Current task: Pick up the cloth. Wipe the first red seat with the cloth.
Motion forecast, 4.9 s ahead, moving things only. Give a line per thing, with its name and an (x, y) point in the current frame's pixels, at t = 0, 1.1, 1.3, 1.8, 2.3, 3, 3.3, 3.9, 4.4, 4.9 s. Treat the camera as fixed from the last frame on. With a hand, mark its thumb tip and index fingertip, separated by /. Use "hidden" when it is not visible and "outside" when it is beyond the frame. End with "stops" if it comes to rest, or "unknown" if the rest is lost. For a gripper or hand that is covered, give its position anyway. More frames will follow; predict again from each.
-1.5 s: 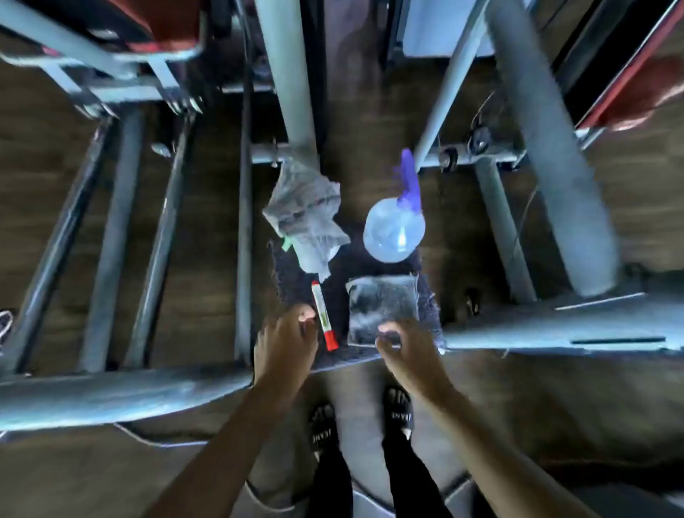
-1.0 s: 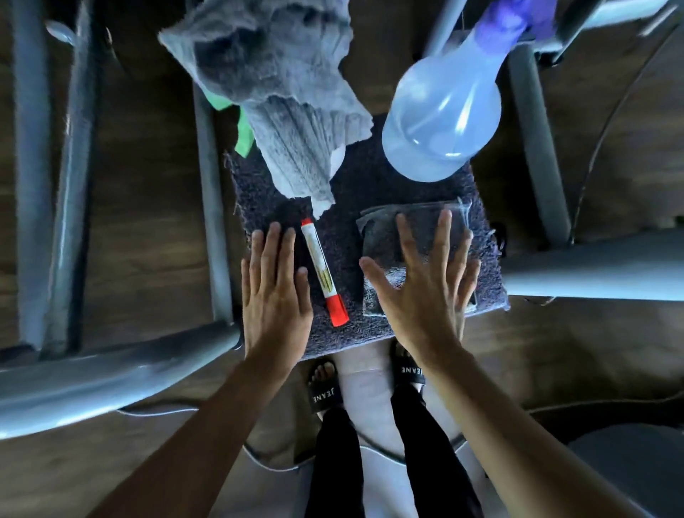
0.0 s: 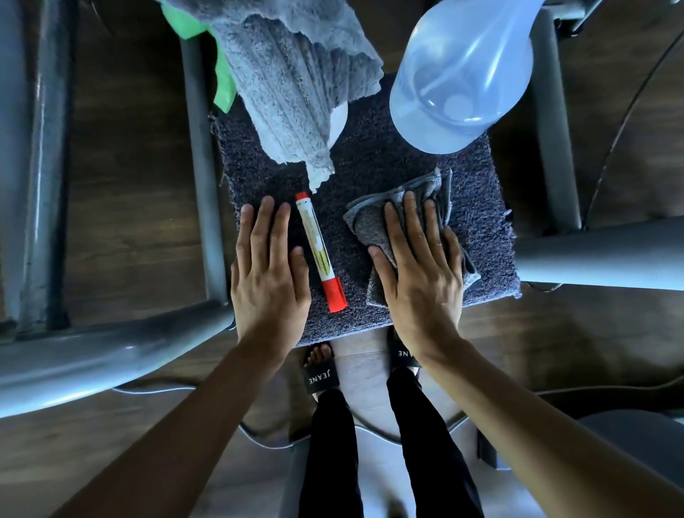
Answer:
small dark grey cloth: (409, 237) hidden hidden hidden hidden outside outside outside outside outside

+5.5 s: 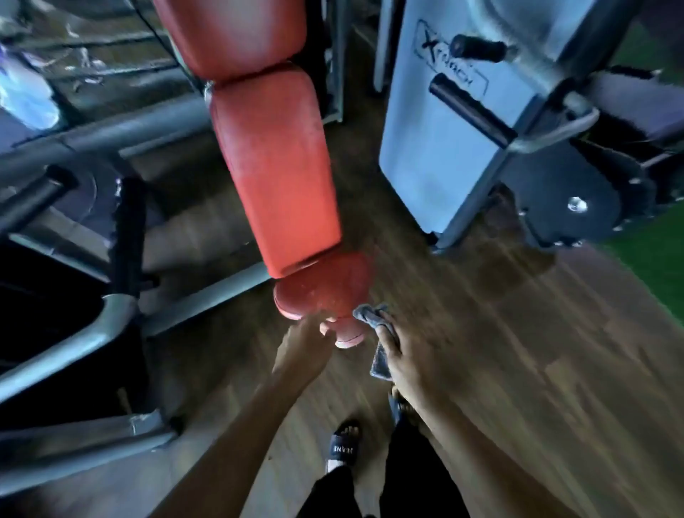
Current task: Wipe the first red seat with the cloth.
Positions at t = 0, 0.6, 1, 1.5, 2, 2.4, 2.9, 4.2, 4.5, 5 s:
small dark grey cloth: (377, 329) (356, 297) (354, 291) (356, 284) (356, 273) (351, 269) (355, 261) (343, 277) (338, 269) (342, 268)
left hand: (333, 333)/(341, 318) (335, 303)/(331, 295) (324, 298)/(313, 289) (325, 298)/(315, 287) (326, 298)/(315, 287) (324, 299)/(314, 288) (326, 297)/(315, 288) (325, 299)/(314, 289) (324, 299)/(313, 289) (301, 296)/(288, 289)
right hand: (385, 333)/(384, 321) (357, 296)/(357, 287) (350, 297)/(354, 282) (352, 291)/(354, 277) (346, 279)/(353, 266) (339, 275)/(343, 261) (343, 264)/(346, 252) (340, 287)/(333, 275) (329, 275)/(326, 263) (332, 277)/(330, 262)

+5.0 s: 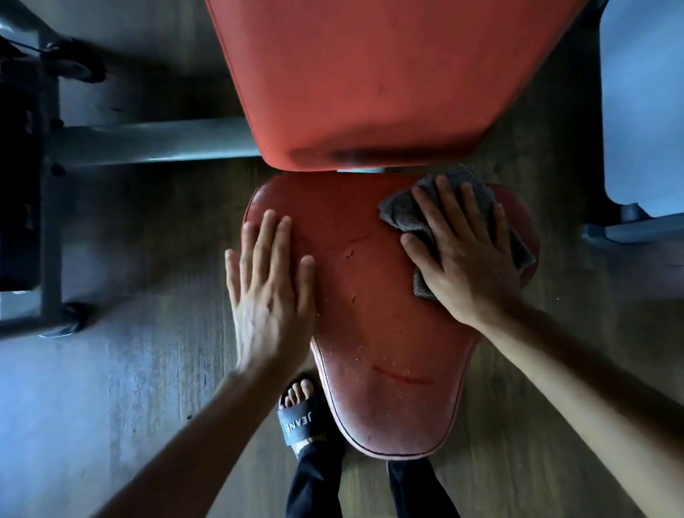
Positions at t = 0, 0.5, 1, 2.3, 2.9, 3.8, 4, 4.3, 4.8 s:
small dark grey cloth: (449, 224) (405, 235) (384, 211) (291, 234) (316, 258) (332, 283) (307, 244) (289, 225) (302, 242)
left hand: (305, 257)/(281, 217) (297, 259)/(274, 220) (273, 246)/(257, 208) (336, 226)/(280, 195) (353, 283)/(349, 226) (368, 303)/(358, 250) (356, 251)/(327, 203) (327, 230)/(306, 182) (349, 253)/(320, 204)
right hand: (413, 238)/(423, 190) (383, 255)/(373, 214) (352, 221)/(355, 180) (426, 225)/(439, 184) (428, 226)/(443, 185) (432, 229)/(445, 189) (430, 227)/(445, 186) (421, 226)/(436, 185) (425, 230)/(440, 189)

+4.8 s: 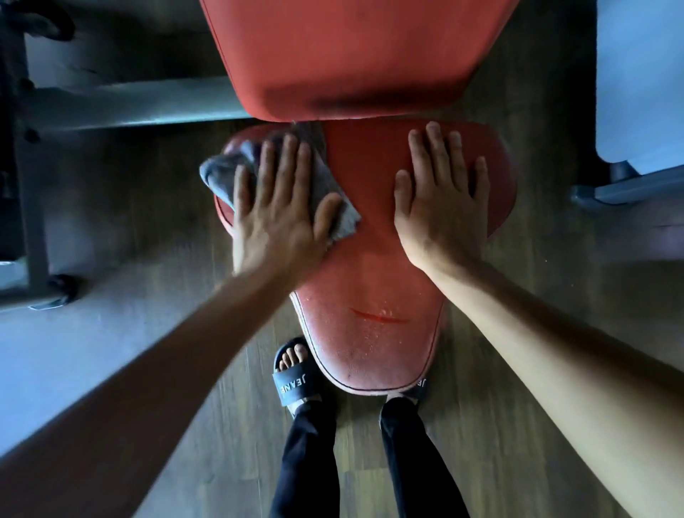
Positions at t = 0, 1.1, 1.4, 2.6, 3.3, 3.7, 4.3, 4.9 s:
small dark grey cloth: (283, 187) (337, 281) (358, 320) (369, 266) (361, 307) (343, 204) (275, 175) (263, 168)
left hand: (331, 197)/(300, 148) (387, 299)/(348, 244) (414, 346)/(385, 276) (430, 277)/(379, 224) (420, 335)/(381, 266) (397, 214)/(367, 153) (322, 187)/(307, 125) (303, 191)/(280, 135)
right hand: (407, 174)/(423, 131) (423, 219)/(440, 173) (419, 211)/(432, 164) (419, 206)/(428, 155) (420, 206)/(432, 156) (428, 172)/(435, 144) (307, 160)/(305, 136) (302, 165)/(303, 151)

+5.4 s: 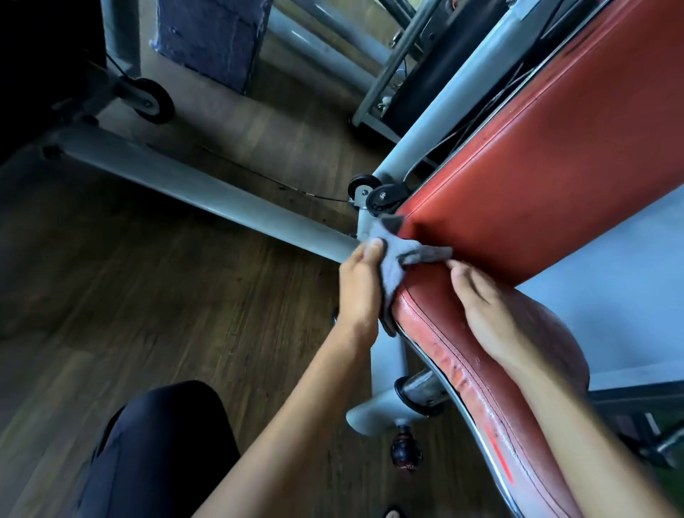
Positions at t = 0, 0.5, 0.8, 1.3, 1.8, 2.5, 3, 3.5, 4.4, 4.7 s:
small dark grey cloth: (392, 262) (398, 265) (424, 262) (431, 266) (416, 258) (417, 263) (418, 267) (416, 297) (418, 274) (432, 301)
left hand: (385, 241)/(399, 246) (388, 256)/(402, 245) (417, 239)/(428, 244) (426, 242)/(432, 245) (407, 236)/(415, 233) unknown
right hand: (456, 264)/(441, 255) (435, 264)/(436, 246) (460, 276)/(456, 254) (460, 287)/(458, 258) (448, 280)/(446, 252) unknown

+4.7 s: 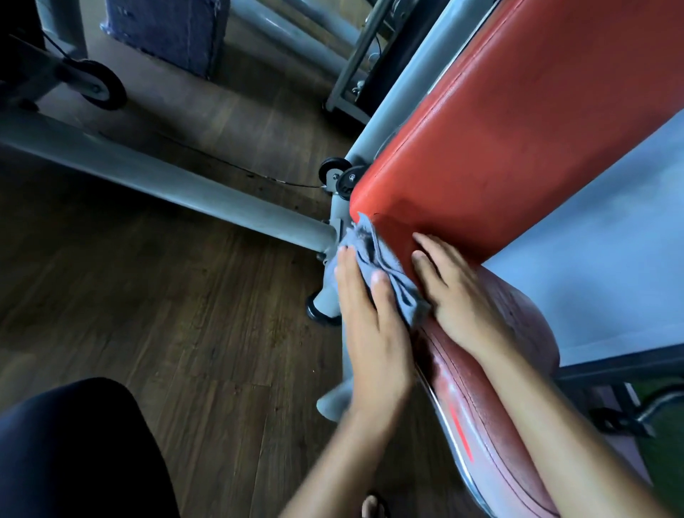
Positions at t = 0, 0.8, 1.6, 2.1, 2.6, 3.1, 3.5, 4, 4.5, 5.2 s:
small dark grey cloth: (379, 271) (373, 263) (455, 369) outside (474, 414) (526, 488) (475, 423) (544, 508) (495, 425) (509, 416)
left hand: (370, 267)/(354, 236) (376, 260)/(354, 232) (469, 383)/(417, 334) outside/(521, 466) (476, 415)/(435, 359) (530, 480)/(472, 405) (516, 436)/(436, 363) (552, 495)/(485, 412) (521, 433)/(459, 361) (580, 461)/(524, 368)
right hand: (414, 253)/(412, 230) (458, 321)/(449, 288) (459, 316)/(448, 287) (481, 336)/(465, 301) (480, 332)/(462, 296) (482, 334)/(465, 298) (480, 328)/(461, 294) (481, 331)/(463, 297) (479, 328)/(461, 291) (542, 325)/(530, 311)

